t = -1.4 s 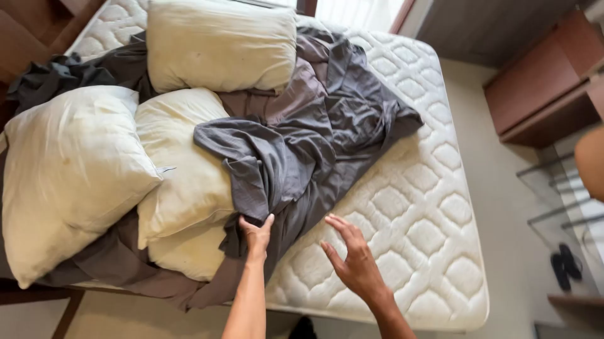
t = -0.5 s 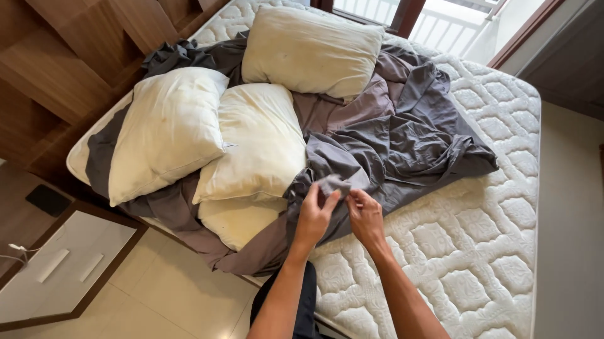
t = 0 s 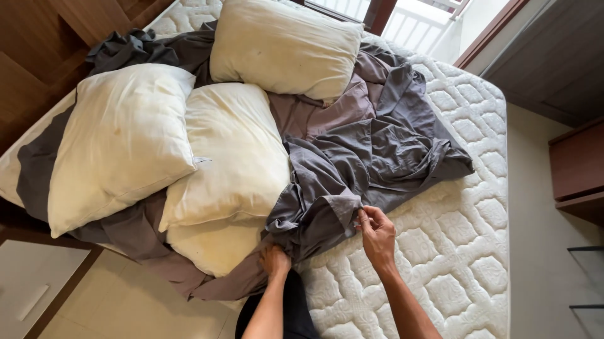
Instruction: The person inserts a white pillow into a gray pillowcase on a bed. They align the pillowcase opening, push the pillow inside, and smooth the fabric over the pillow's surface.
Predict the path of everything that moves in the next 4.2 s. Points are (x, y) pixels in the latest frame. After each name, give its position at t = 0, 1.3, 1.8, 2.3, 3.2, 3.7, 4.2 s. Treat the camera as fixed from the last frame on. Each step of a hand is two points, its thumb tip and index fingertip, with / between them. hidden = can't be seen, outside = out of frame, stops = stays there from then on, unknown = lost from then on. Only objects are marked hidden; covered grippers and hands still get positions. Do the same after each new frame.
gray pillowcase: (316, 212) (311, 103) (296, 87) (310, 139) (334, 121) (322, 106) (307, 133)
white pillow: (231, 155) (231, 155) (231, 155) (231, 155) (255, 136) hidden hidden
left hand: (286, 250)/(279, 249) (291, 71)/(287, 62) (297, 107)/(291, 103) (269, 207)/(241, 195) (291, 154)/(284, 140) unknown
right hand: (361, 211)/(358, 208) (338, 81)/(340, 69) (317, 83)/(312, 69) (319, 167)/(311, 158) (334, 111)/(332, 115) (324, 89)/(326, 94) (314, 160)/(302, 150)

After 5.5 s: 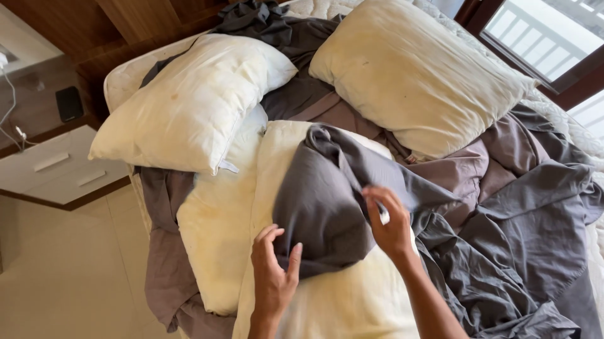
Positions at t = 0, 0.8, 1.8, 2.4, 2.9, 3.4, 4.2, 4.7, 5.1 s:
gray pillowcase: (330, 198) (353, 191) (356, 176) (349, 180) (353, 180) (348, 107) (336, 167) (351, 69) (344, 134)
left hand: (296, 247)/(282, 234) (303, 222)/(306, 209) (312, 225)/(311, 207) (272, 192)/(272, 187) (309, 211)/(301, 181) (276, 90)/(270, 70) (297, 175)/(298, 160) (289, 93)/(285, 67) (291, 161)/(291, 146)
right hand: (372, 203)/(366, 195) (417, 191)/(409, 186) (416, 180)/(404, 155) (411, 174)/(401, 168) (396, 188)/(389, 184) (429, 129)/(436, 105) (377, 196)/(378, 177) (430, 95)/(444, 49) (412, 116)/(403, 92)

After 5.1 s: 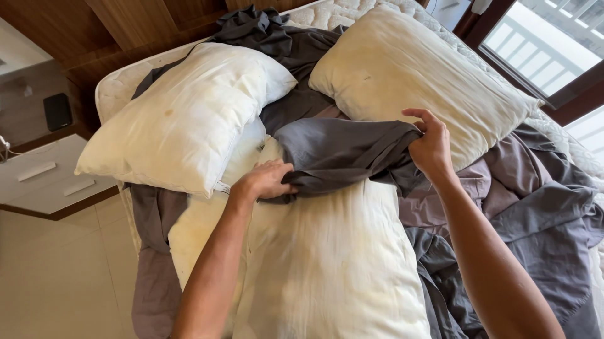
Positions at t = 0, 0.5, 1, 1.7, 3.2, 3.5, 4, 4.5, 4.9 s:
gray pillowcase: (344, 153) (337, 131) (336, 134) (339, 172) (323, 158) (321, 158) (315, 155) (342, 100) (323, 123)
left hand: (288, 178)/(289, 162) (320, 170)/(301, 129) (253, 124)/(249, 107) (297, 203)/(301, 185) (282, 190)/(284, 162) (293, 160)/(298, 145) (271, 177)/(272, 178) (282, 89)/(290, 76) (270, 148)/(269, 146)
right hand: (417, 138)/(408, 112) (421, 129)/(406, 108) (427, 139)/(425, 134) (413, 190)/(408, 185) (358, 201)/(359, 184) (343, 190)/(350, 154) (331, 184)/(343, 167) (388, 82)/(382, 72) (356, 138)/(360, 139)

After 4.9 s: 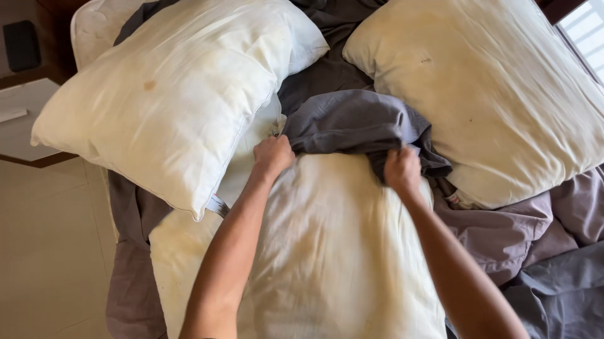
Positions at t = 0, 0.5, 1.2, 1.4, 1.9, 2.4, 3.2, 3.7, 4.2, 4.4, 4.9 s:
gray pillowcase: (357, 124) (353, 106) (355, 118) (353, 126) (357, 122) (336, 175) (337, 164) (366, 170) (363, 185) (370, 188) (372, 198)
white pillow: (340, 243) (340, 243) (340, 243) (340, 243) (340, 243) (340, 243) (359, 274) (359, 279) (359, 287) (358, 288) (344, 282)
left hand: (286, 148)/(284, 144) (292, 98)/(296, 80) (295, 126)/(294, 117) (307, 142)/(311, 128) (285, 119)/(285, 101) (288, 236)/(281, 215) (364, 223)/(369, 220) (352, 235)/(357, 231) (349, 224)/(351, 222) (349, 222)/(350, 219) (327, 199)/(331, 195)
right hand: (395, 148)/(400, 149) (402, 123)/(406, 118) (357, 153)/(359, 153) (364, 156)/(366, 155) (404, 161)/(397, 164) (409, 183)/(406, 179) (431, 158)/(438, 135) (515, 169)/(524, 156) (427, 265)/(437, 253) (419, 285)/(417, 265) (406, 300)/(404, 291)

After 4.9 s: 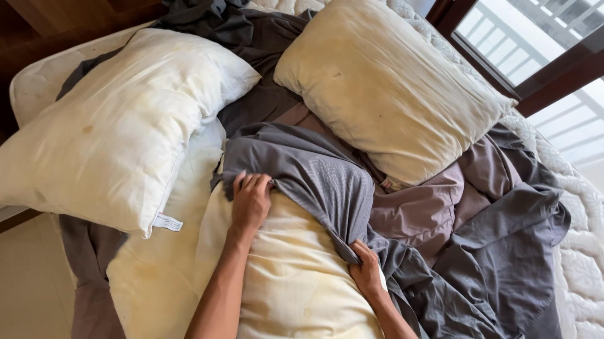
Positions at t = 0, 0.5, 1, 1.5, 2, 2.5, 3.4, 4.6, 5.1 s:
gray pillowcase: (307, 179) (294, 190) (300, 208) (302, 213) (304, 226) (311, 213) (305, 219) (299, 223) (295, 223)
white pillow: (297, 254) (303, 259) (318, 263) (312, 274) (303, 275) (305, 272) (303, 276) (302, 277) (309, 271)
left hand: (267, 186)/(270, 181) (227, 237)/(216, 224) (229, 259)/(228, 253) (261, 248)/(253, 227) (249, 274)/(245, 281) (317, 242)/(312, 242) (328, 238)/(322, 219) (262, 230)/(261, 217) (226, 233)/(213, 228)
right hand: (356, 260)/(352, 253) (350, 256)/(369, 236) (400, 271)/(398, 263) (370, 296)/(372, 283) (343, 325)/(357, 295) (379, 265)/(367, 269) (372, 264)/(377, 272) (367, 261)/(373, 269) (348, 250)/(353, 247)

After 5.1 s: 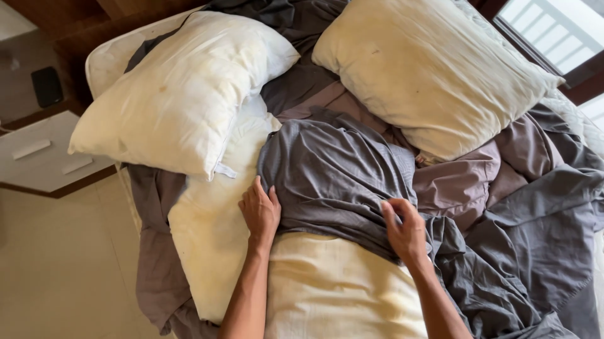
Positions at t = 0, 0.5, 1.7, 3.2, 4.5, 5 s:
gray pillowcase: (335, 181) (335, 190) (346, 194) (323, 208) (330, 204) (334, 195)
white pillow: (338, 240) (340, 249) (352, 255) (332, 267) (338, 261) (344, 253)
left hand: (272, 187)/(261, 182) (268, 223)/(266, 233) (274, 135)/(268, 133) (299, 256)/(287, 261) (323, 209)/(315, 198) (314, 238)/(300, 245)
right hand: (384, 206)/(388, 206) (301, 264)/(309, 226) (373, 290)/(377, 284) (353, 211)/(355, 207) (381, 225)/(381, 223) (380, 213)/(386, 208)

